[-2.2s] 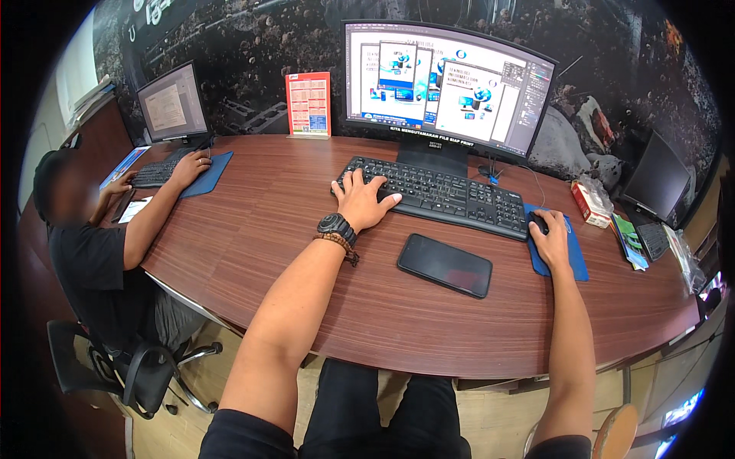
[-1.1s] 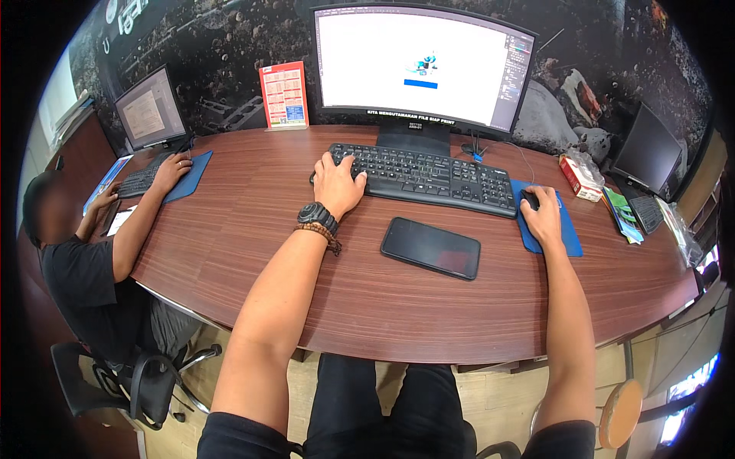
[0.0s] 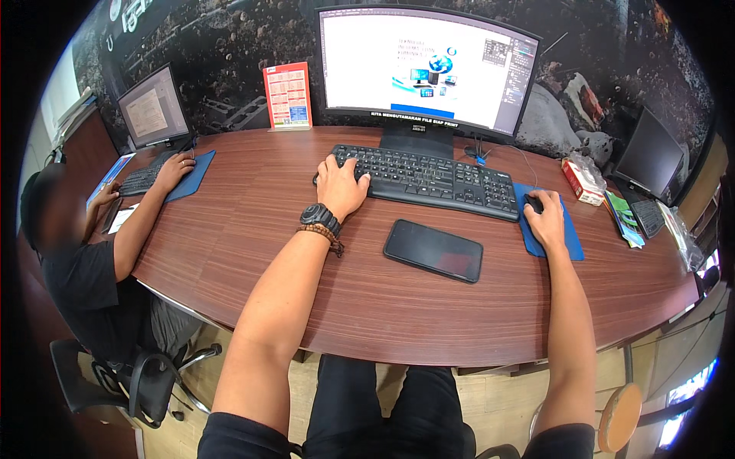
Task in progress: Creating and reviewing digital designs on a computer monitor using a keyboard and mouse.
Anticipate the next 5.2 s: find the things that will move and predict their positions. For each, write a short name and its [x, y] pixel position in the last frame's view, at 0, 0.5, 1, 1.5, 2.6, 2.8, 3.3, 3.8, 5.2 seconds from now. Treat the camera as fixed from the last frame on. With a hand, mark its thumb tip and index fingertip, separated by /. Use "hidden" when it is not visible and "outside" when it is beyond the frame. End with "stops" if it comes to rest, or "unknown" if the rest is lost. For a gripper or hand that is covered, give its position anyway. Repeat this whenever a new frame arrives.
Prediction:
left hand: [365, 177]/[353, 162] [373, 176]/[356, 160] [376, 178]/[357, 162] [376, 178]/[357, 162] [363, 167]/[334, 162] [364, 169]/[331, 171] stops

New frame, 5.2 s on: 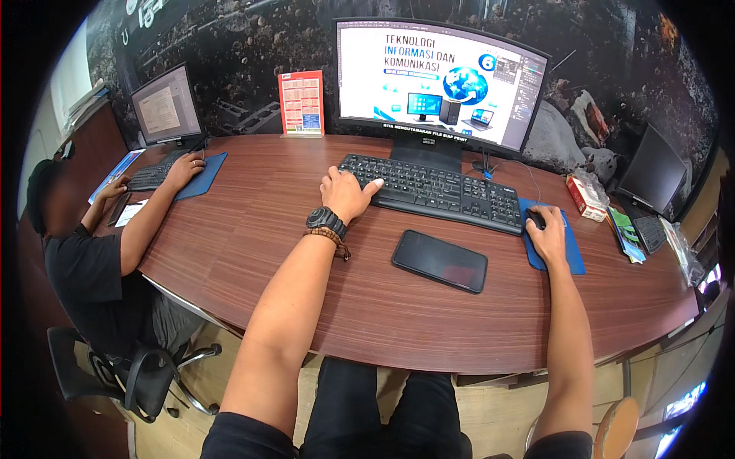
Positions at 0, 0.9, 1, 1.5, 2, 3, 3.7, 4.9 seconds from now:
right hand: [531, 222]/[534, 210] [532, 222]/[535, 210] [532, 222]/[535, 210] [532, 222]/[535, 210] [528, 219]/[537, 205] [532, 220]/[534, 210] [505, 211]/[503, 198] [530, 220]/[533, 209]

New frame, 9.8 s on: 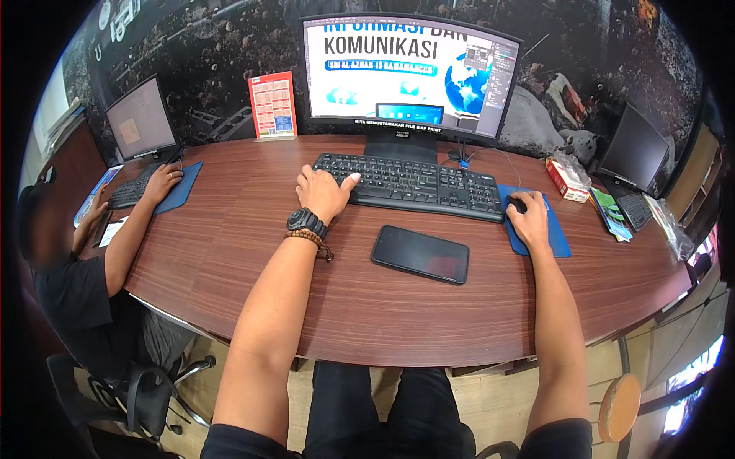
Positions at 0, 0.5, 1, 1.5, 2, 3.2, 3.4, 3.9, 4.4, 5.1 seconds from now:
left hand: [358, 178]/[319, 181] [358, 178]/[320, 181] [357, 177]/[321, 180] [363, 185]/[330, 168] [365, 191]/[333, 173] [360, 178]/[321, 180] stops
right hand: [512, 207]/[515, 197] [513, 208]/[515, 197] [504, 204]/[519, 185] [502, 200]/[504, 187] [476, 208]/[472, 197] [512, 206]/[514, 196] [512, 206]/[514, 196] [512, 206]/[515, 196] [512, 207]/[514, 196] [506, 204]/[506, 199]

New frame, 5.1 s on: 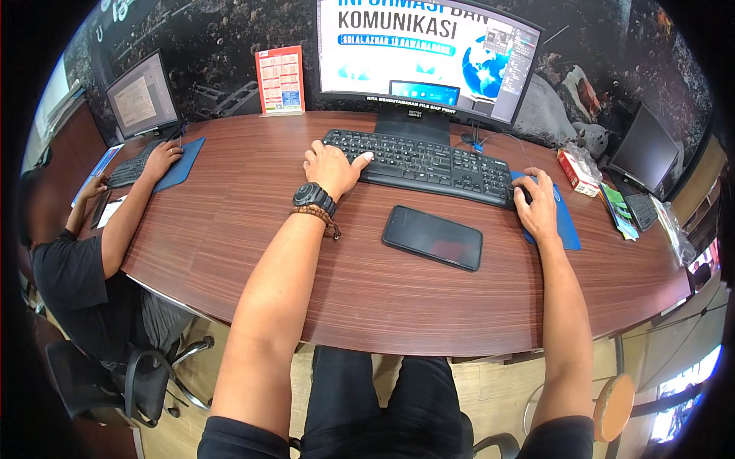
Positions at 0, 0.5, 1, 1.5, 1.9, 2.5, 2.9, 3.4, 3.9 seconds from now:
left hand: [371, 157]/[330, 156] [375, 159]/[344, 149] [361, 163]/[333, 157] [360, 162]/[335, 159] [360, 164]/[335, 160] [355, 162]/[345, 146] [356, 162]/[344, 146] [357, 161]/[333, 155] [359, 164]/[336, 159]
right hand: [518, 191]/[519, 186] [523, 190]/[527, 184] [524, 195]/[527, 184] [522, 194]/[526, 183] [524, 191]/[533, 176] [525, 194]/[528, 183] stops

